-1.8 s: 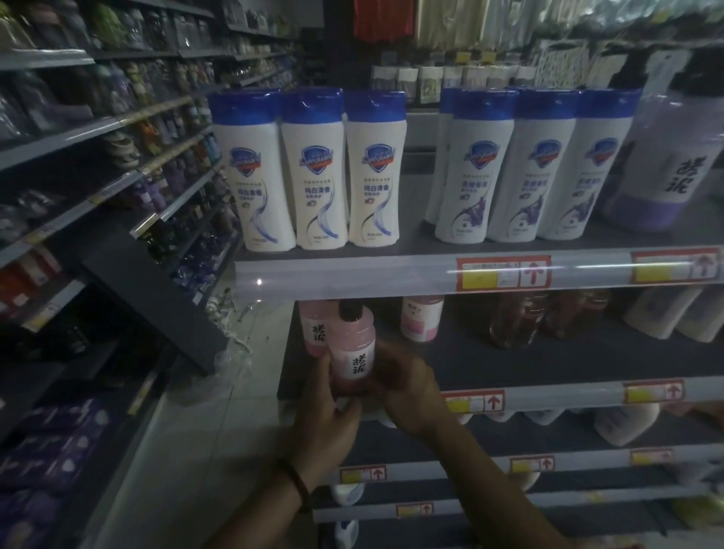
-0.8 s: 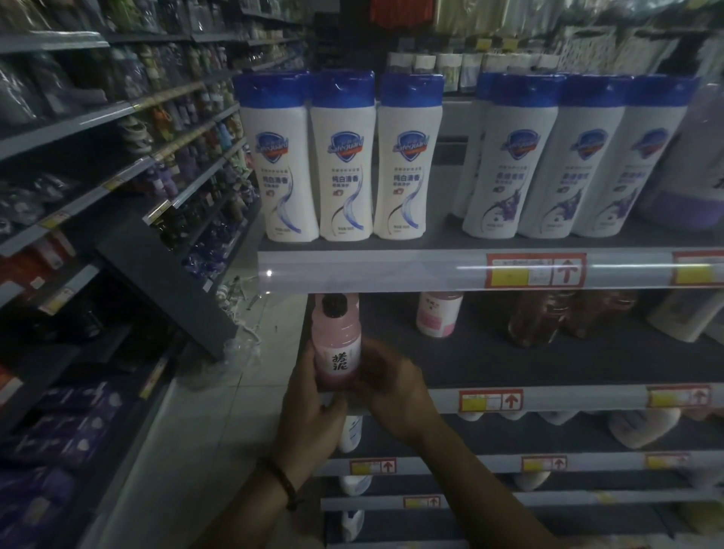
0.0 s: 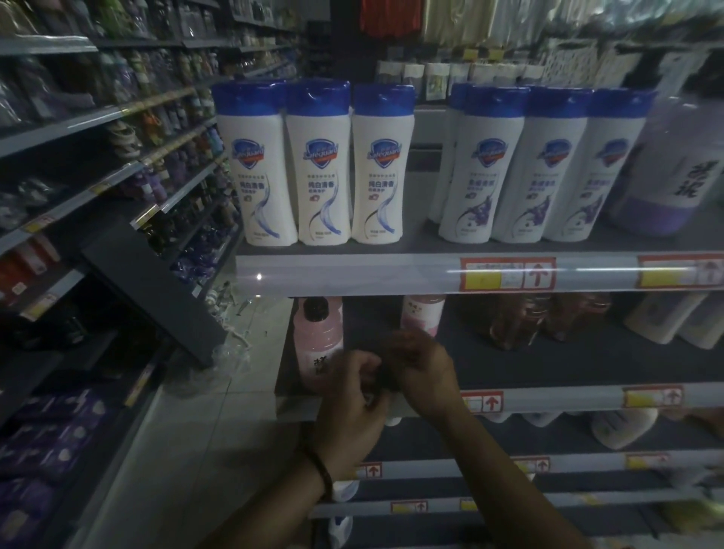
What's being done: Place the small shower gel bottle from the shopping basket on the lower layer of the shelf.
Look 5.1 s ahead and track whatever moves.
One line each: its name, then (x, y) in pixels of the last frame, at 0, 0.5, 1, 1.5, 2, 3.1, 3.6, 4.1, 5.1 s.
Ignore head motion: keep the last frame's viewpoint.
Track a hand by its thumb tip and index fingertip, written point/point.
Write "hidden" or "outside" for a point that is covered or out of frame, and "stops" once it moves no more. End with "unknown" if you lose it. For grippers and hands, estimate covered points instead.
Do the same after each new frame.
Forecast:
pink pump bottle: (422, 314) (426, 315) (429, 316) (416, 321) (416, 326) (372, 323) (367, 321) stops
left hand: (386, 392)/(381, 365) (437, 352)/(426, 308) (449, 350)/(432, 309) (435, 350)/(413, 317) (426, 360)/(407, 324) (392, 347)/(366, 318) unknown
right hand: (386, 357)/(386, 346) (427, 329)/(443, 308) (424, 331)/(430, 306) (428, 354)/(416, 337) (428, 351)/(425, 324) (396, 349)/(381, 321) (392, 353)/(378, 324) (404, 354)/(389, 335) (508, 378)/(510, 359)

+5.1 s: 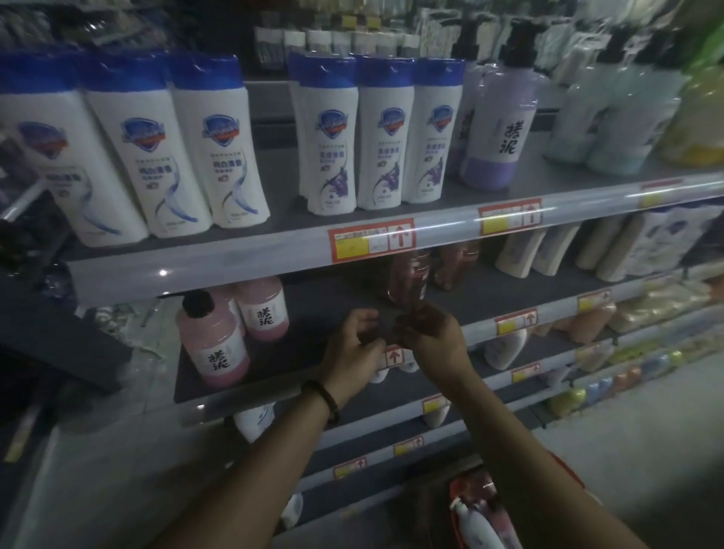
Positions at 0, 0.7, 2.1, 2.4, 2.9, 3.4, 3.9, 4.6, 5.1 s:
left hand: (381, 340)/(379, 312) (412, 315)/(399, 287) (445, 303)/(416, 277) (451, 304)/(435, 275) (448, 289)/(431, 261) (447, 308)/(433, 270) (449, 300)/(434, 259) (445, 298)/(418, 263) (467, 309)/(462, 281)
right hand: (400, 333)/(401, 316) (425, 302)/(425, 291) (438, 295)/(433, 270) (433, 295)/(425, 274) (438, 299)/(428, 279) (431, 297)/(423, 276) (431, 297)/(419, 271) (427, 303)/(416, 273) (459, 285)/(461, 271)

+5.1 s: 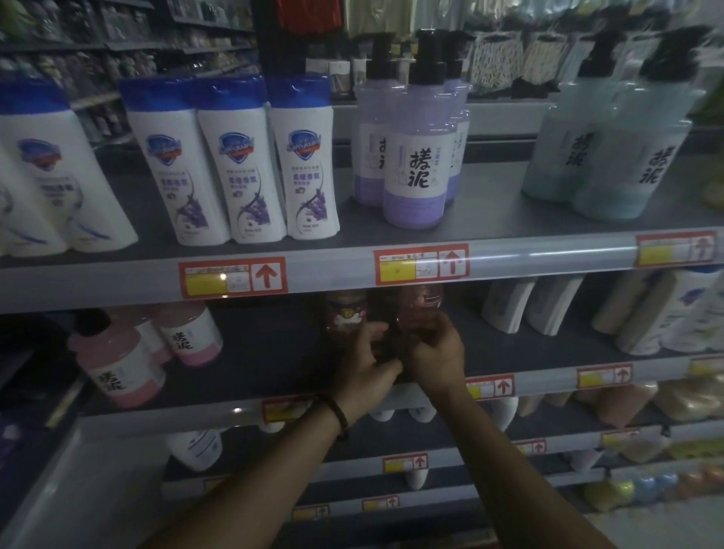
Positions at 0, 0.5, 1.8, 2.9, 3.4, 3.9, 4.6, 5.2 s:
clear reddish-brown bottle: (420, 310) (421, 311) (418, 313) (397, 311) (390, 311) stops
left hand: (397, 364)/(394, 330) (421, 339)/(396, 300) (424, 346)/(397, 302) (407, 343)/(389, 309) (399, 343)/(383, 311) (401, 342)/(385, 308) (420, 349)/(421, 321) (429, 380)/(432, 350)
right hand: (401, 333)/(409, 316) (415, 322)/(429, 301) (419, 333)/(424, 308) (403, 326)/(403, 300) (398, 332)/(399, 294) (399, 328)/(397, 301) (434, 345)/(435, 328) (465, 395)/(470, 363)

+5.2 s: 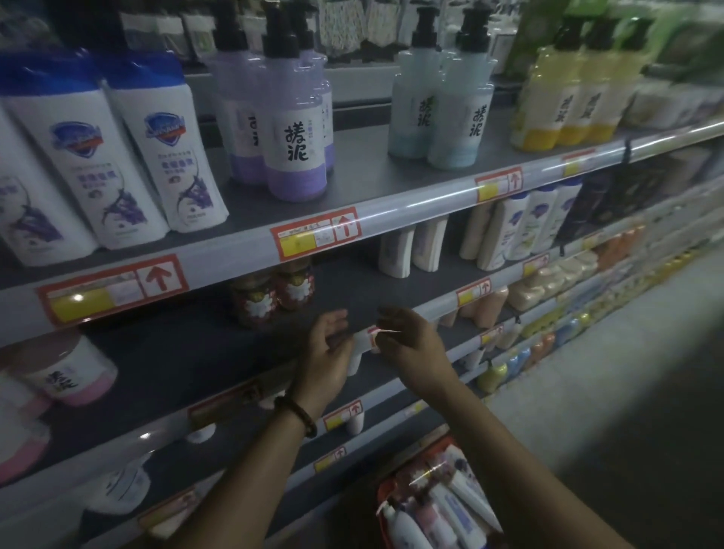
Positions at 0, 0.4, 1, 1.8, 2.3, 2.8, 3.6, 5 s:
white Safeguard bottle with blue cap: (430, 243) (430, 243) (430, 243) (430, 243) (433, 244) (439, 242) (457, 237) (470, 234)
left hand: (349, 335)/(346, 309) (374, 359)/(379, 339) (434, 317)/(437, 299) (455, 273)/(440, 245) (451, 255)/(431, 232) (450, 261)/(451, 245) (472, 256)/(443, 235) (469, 267)/(456, 239)
right hand: (381, 338)/(380, 310) (402, 353)/(399, 326) (449, 313)/(442, 291) (467, 274)/(461, 260) (452, 257)/(444, 236) (447, 262)/(440, 246) (461, 257)/(461, 239) (465, 260)/(463, 242)

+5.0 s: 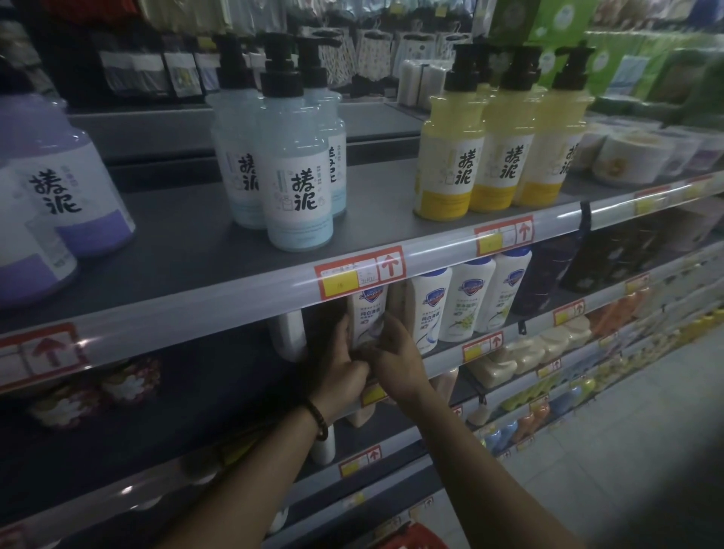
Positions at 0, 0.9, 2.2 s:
left hand: (364, 360)/(355, 318) (366, 360)/(357, 319) (302, 363)/(280, 311)
right hand: (362, 349)/(365, 323) (357, 350)/(371, 321) (301, 359)/(298, 334)

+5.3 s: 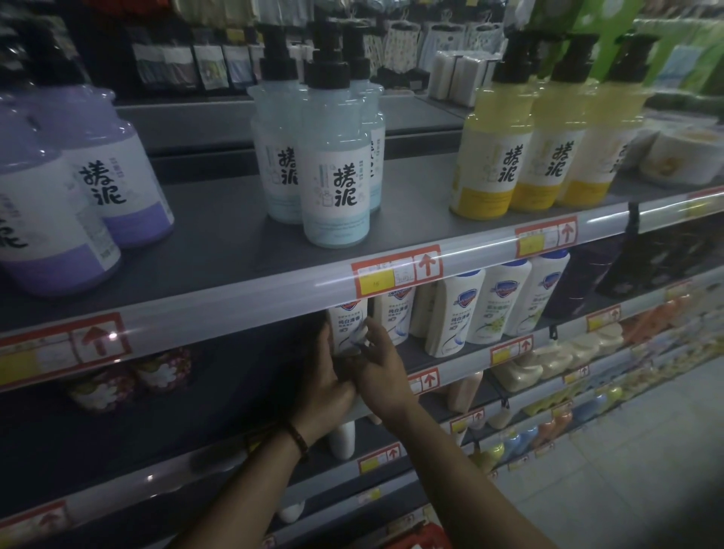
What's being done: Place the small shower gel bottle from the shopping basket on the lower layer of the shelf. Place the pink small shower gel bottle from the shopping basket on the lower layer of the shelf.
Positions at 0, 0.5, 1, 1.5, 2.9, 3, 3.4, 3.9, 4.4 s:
right hand: (347, 364)/(354, 321) (359, 364)/(363, 331) (356, 364)/(366, 335) (370, 383)/(372, 352) outside/(370, 525) outside/(379, 538) outside outside outside

